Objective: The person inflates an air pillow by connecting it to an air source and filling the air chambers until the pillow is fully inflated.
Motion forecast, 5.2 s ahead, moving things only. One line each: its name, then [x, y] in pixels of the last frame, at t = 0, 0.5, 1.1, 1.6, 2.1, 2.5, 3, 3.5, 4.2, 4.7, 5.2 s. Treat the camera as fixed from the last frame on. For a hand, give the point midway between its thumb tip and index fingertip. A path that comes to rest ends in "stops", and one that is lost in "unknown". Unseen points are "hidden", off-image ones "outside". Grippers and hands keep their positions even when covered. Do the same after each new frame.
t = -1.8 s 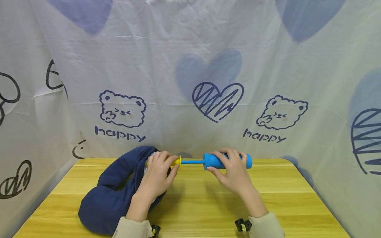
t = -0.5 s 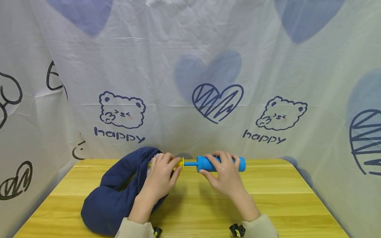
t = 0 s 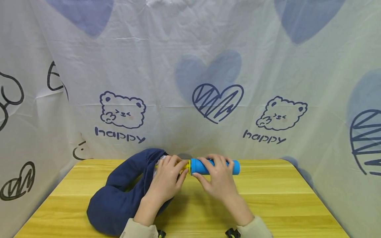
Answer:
navy U-shaped inflatable pillow: [128, 198] [122, 197] [116, 196] [123, 196] [129, 197] [129, 197] [122, 196] [117, 195] [123, 194] [127, 196] [127, 195]
blue hand pump with yellow nozzle: [197, 167] [206, 164] [214, 161] [204, 164] [198, 166] [199, 165] [206, 163] [212, 160] [201, 163] [196, 165] [199, 164]
left hand: [187, 164] [181, 161] [175, 160] [183, 162] [189, 164] [188, 163] [181, 161] [175, 159] [182, 162] [186, 163] [186, 162]
right hand: [194, 164] [204, 161] [212, 159] [201, 161] [195, 163] [196, 163] [203, 161] [210, 159] [197, 161] [192, 163] [196, 162]

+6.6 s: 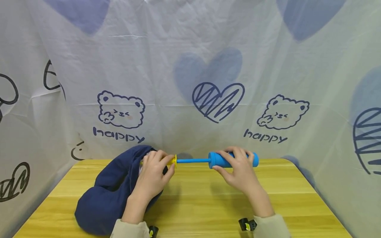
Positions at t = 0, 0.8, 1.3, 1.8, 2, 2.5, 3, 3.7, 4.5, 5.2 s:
navy U-shaped inflatable pillow: [115, 196] [129, 199] [128, 199] [120, 198] [117, 197] [111, 196] [117, 197] [128, 199] [125, 197] [115, 197]
blue hand pump with yellow nozzle: [214, 160] [200, 165] [202, 165] [211, 161] [214, 160] [217, 158] [210, 162] [202, 165] [204, 163] [217, 159]
left hand: [175, 160] [190, 164] [188, 163] [179, 161] [176, 160] [170, 158] [177, 160] [189, 164] [185, 162] [172, 159]
right hand: [211, 158] [196, 163] [199, 163] [209, 159] [212, 158] [216, 156] [207, 159] [199, 163] [201, 161] [215, 157]

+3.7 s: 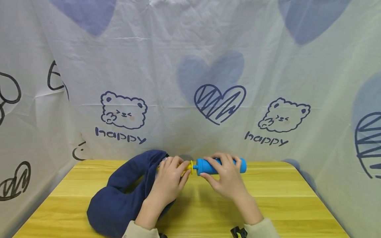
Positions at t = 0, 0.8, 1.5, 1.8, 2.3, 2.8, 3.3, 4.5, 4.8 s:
navy U-shaped inflatable pillow: [129, 199] [126, 197] [116, 196] [115, 196] [123, 196] [130, 199] [129, 199] [117, 196] [123, 197]
blue hand pump with yellow nozzle: [203, 166] [205, 164] [218, 160] [217, 160] [207, 163] [201, 167] [203, 166] [213, 162] [208, 163]
left hand: [190, 165] [186, 163] [173, 160] [174, 160] [182, 162] [190, 165] [189, 165] [176, 161] [182, 162]
right hand: [200, 164] [202, 162] [216, 159] [214, 159] [204, 161] [198, 164] [199, 164] [211, 160] [205, 161]

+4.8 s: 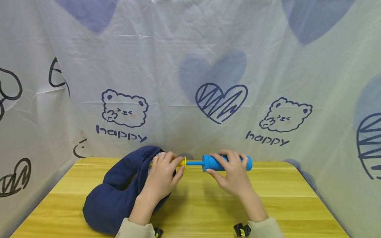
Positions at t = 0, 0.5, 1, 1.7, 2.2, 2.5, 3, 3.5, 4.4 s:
blue hand pump with yellow nozzle: [208, 163] [201, 165] [204, 164] [215, 160] [214, 160] [212, 160] [205, 163] [200, 165] [211, 161]
left hand: [183, 161] [191, 164] [189, 163] [176, 158] [176, 158] [180, 159] [186, 162] [190, 164] [181, 160]
right hand: [206, 160] [199, 163] [202, 162] [213, 158] [212, 158] [208, 159] [203, 162] [198, 163] [209, 160]

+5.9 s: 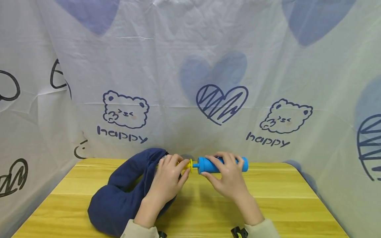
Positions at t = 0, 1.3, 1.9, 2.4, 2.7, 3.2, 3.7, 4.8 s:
navy U-shaped inflatable pillow: [129, 197] [116, 194] [122, 196] [129, 198] [130, 198] [124, 195] [119, 194] [129, 197]
blue hand pump with yellow nozzle: [204, 165] [219, 160] [211, 164] [203, 166] [201, 167] [210, 163] [218, 160] [204, 165]
left hand: [189, 164] [175, 159] [181, 162] [188, 164] [190, 165] [182, 161] [176, 159] [188, 164]
right hand: [201, 163] [217, 158] [208, 161] [200, 164] [197, 165] [207, 161] [216, 159] [201, 163]

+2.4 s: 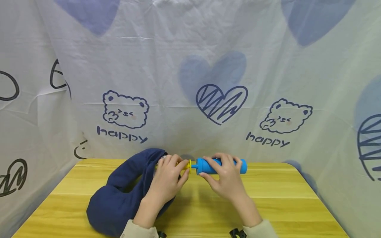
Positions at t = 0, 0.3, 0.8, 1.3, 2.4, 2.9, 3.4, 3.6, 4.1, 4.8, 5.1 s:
navy U-shaped inflatable pillow: [128, 198] [130, 197] [123, 195] [118, 194] [128, 196] [130, 196] [126, 196] [123, 195] [119, 194] [126, 194] [130, 195]
blue hand pump with yellow nozzle: [203, 166] [200, 167] [210, 162] [218, 160] [204, 165] [201, 166] [208, 164] [212, 162] [219, 160] [210, 162] [204, 165]
left hand: [188, 164] [190, 165] [182, 161] [176, 159] [188, 164] [190, 164] [184, 162] [182, 161] [176, 159] [184, 161] [188, 163]
right hand: [200, 164] [197, 165] [207, 161] [216, 158] [201, 163] [197, 164] [205, 162] [209, 161] [217, 158] [207, 160] [201, 162]

